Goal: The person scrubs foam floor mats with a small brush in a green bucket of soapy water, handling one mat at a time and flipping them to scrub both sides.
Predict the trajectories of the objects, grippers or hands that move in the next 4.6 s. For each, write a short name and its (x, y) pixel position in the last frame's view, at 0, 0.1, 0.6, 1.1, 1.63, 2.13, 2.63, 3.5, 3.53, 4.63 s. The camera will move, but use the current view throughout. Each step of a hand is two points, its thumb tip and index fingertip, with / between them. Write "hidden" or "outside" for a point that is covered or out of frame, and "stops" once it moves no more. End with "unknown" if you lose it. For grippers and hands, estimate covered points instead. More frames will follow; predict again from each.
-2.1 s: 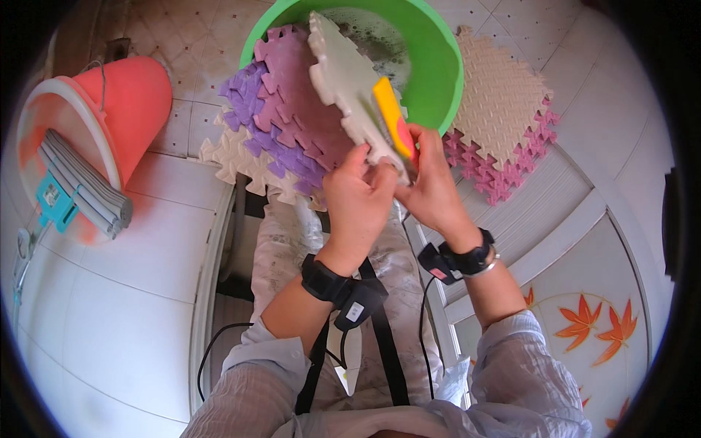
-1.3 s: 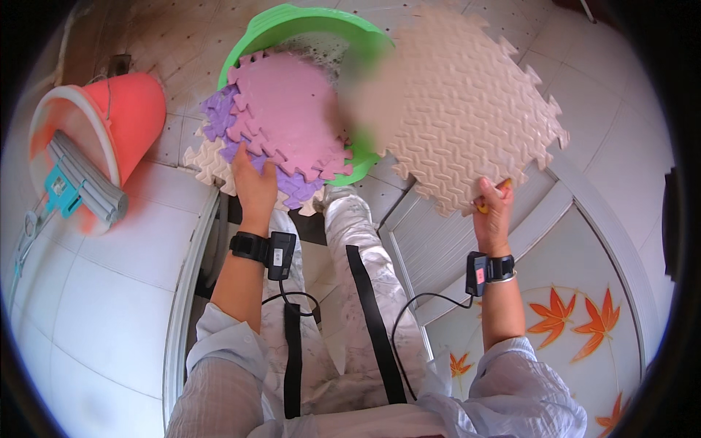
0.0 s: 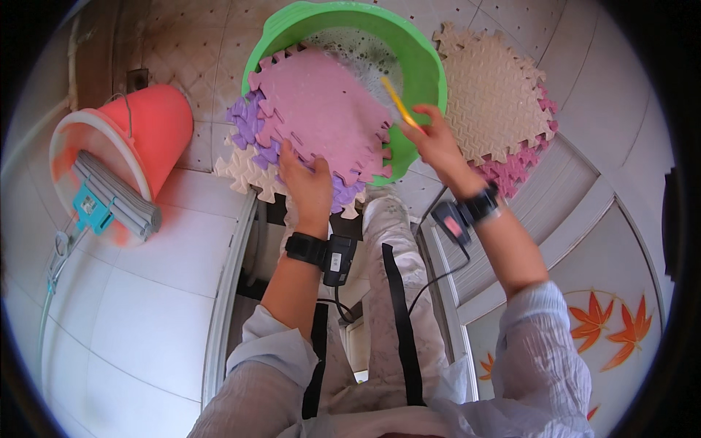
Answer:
yellow scrub brush: (402, 107) (381, 84) (355, 79) (341, 104) (348, 130) (351, 146) (357, 145) (384, 120) (379, 129) (367, 112)
left hand: (316, 157)/(289, 141) (316, 150)/(287, 136) (318, 170)/(318, 183) (321, 173)/(327, 178) (315, 171)/(323, 177) (317, 168)/(324, 176) (318, 169)/(327, 176) (324, 165)/(332, 173) stops
right hand: (407, 123)/(414, 113) (387, 94)/(392, 84) (362, 94)/(359, 75) (351, 128)/(344, 107) (361, 152)/(354, 129) (365, 163)/(362, 144) (369, 162)/(365, 145) (379, 136)/(386, 131) (379, 147)/(383, 138) (373, 131)/(374, 120)

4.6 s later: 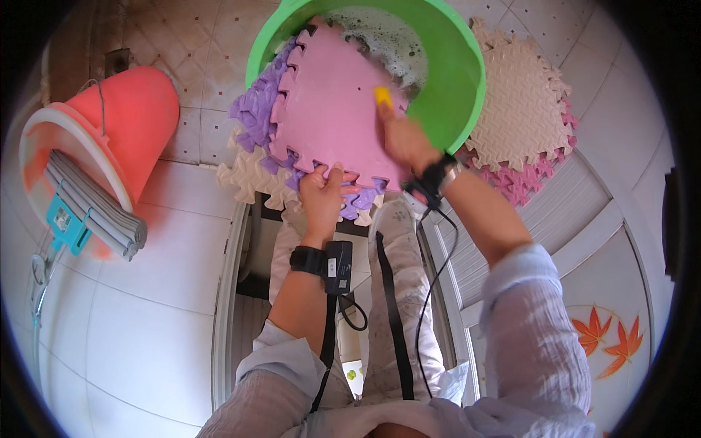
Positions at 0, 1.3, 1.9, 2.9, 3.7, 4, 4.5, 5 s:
yellow scrub brush: (384, 104) (347, 41) (324, 35) (339, 65) (287, 110) (322, 143) (282, 145) (277, 146)
right hand: (391, 126)/(390, 113) (344, 66)/(343, 47) (325, 64)/(324, 45) (340, 108)/(330, 74) (329, 159)/(297, 124) (355, 163)/(321, 146) (332, 154)/(295, 156) (324, 161)/(286, 157)

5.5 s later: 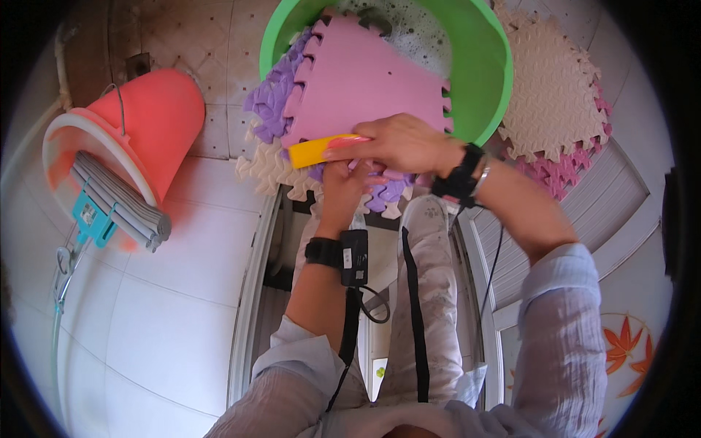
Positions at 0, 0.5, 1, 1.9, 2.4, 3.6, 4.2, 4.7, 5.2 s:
yellow scrub brush: (326, 149) (369, 171) (370, 146) (450, 125) (423, 149) (441, 97) (404, 135) (384, 161) (439, 151)
right hand: (382, 156)/(339, 154) (401, 199)/(373, 169) (396, 187)/(381, 148) (442, 166)/(440, 134) (440, 183)/(436, 149) (437, 106)/(439, 111) (419, 175)/(415, 139) (406, 208)/(397, 164) (449, 187)/(448, 157)

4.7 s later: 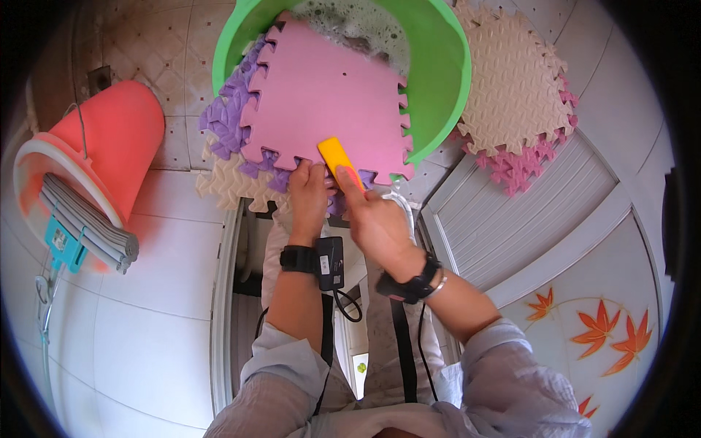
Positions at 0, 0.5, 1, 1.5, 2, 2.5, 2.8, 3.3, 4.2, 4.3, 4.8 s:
yellow scrub brush: (342, 166) (397, 152) (408, 114) (407, 105) (405, 97) (409, 108) (374, 167) (394, 70) (335, 58) (329, 34) (310, 39)
left hand: (317, 165)/(327, 167) (323, 163)/(331, 168) (328, 161)/(337, 161) (332, 160)/(344, 164) (331, 160)/(340, 162) (332, 158)/(343, 161) (326, 165)/(335, 167) (329, 162)/(338, 164) stops
right hand: (366, 211)/(355, 168) (409, 187)/(406, 158) (406, 138)/(406, 130) (405, 125)/(408, 124) (400, 116)/(403, 121) (405, 131)/(407, 121) (384, 199)/(379, 167) (384, 78)/(388, 69) (343, 85)/(339, 66) (329, 57)/(327, 40) (323, 66)/(317, 48)

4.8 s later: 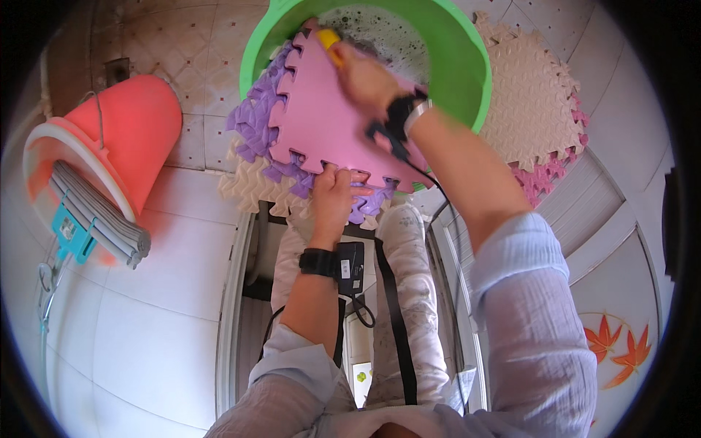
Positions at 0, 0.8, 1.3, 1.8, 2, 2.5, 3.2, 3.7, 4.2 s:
yellow scrub brush: (333, 48) (448, 135) (475, 147) (534, 119) (523, 127) (417, 93) (403, 47) (372, 87) (376, 74)
pink foam mat: (347, 113) (359, 132) (378, 142) (433, 153) (426, 112) (353, 139) (329, 120) stops
left hand: (347, 170)/(357, 172) (369, 209)/(378, 216) (351, 237)/(373, 201) (307, 259)/(322, 259) (339, 293)/(324, 302) (323, 223)/(312, 220) (369, 196)/(354, 182) (331, 185)/(318, 167) (338, 179)/(321, 152)
right hand: (346, 76)/(340, 57) (445, 160)/(454, 142) (472, 179)/(473, 154) (535, 143)/(522, 120) (528, 151)/(517, 125) (419, 124)/(420, 100) (396, 51)/(399, 39) (375, 121)/(372, 99) (375, 94)/(378, 78)

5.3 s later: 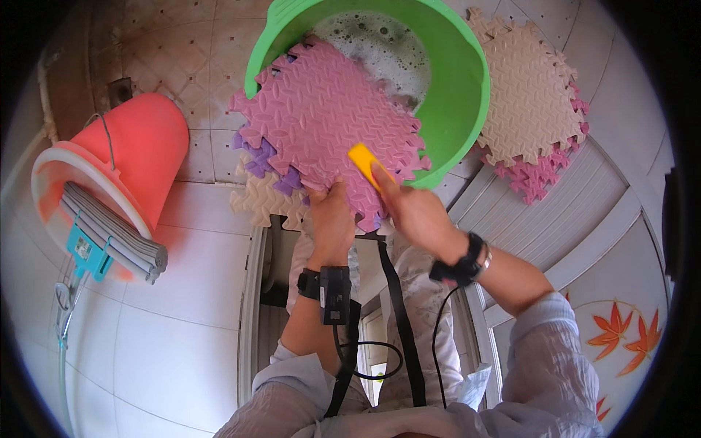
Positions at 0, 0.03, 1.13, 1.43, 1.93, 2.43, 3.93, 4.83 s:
yellow scrub brush: (370, 168) (374, 175) (390, 114) (367, 68) (309, 72) (301, 96) (341, 137) (311, 94)
pink foam mat: (330, 125) (330, 126) (338, 121) (336, 126) (330, 127) (332, 126) (339, 122) (347, 121)
left hand: (339, 175)/(325, 159) (340, 175)/(326, 160) (347, 168)/(337, 155) (340, 166)/(328, 154) (331, 172)/(320, 156) (325, 173)/(316, 158) (330, 171)/(319, 155) (308, 159)/(340, 147)
right hand: (388, 200)/(379, 165) (393, 194)/(385, 162) (401, 134)/(401, 110) (374, 81)/(373, 62) (325, 101)/(320, 76) (320, 125)/(312, 96) (361, 165)/(346, 135) (340, 137)/(321, 105)

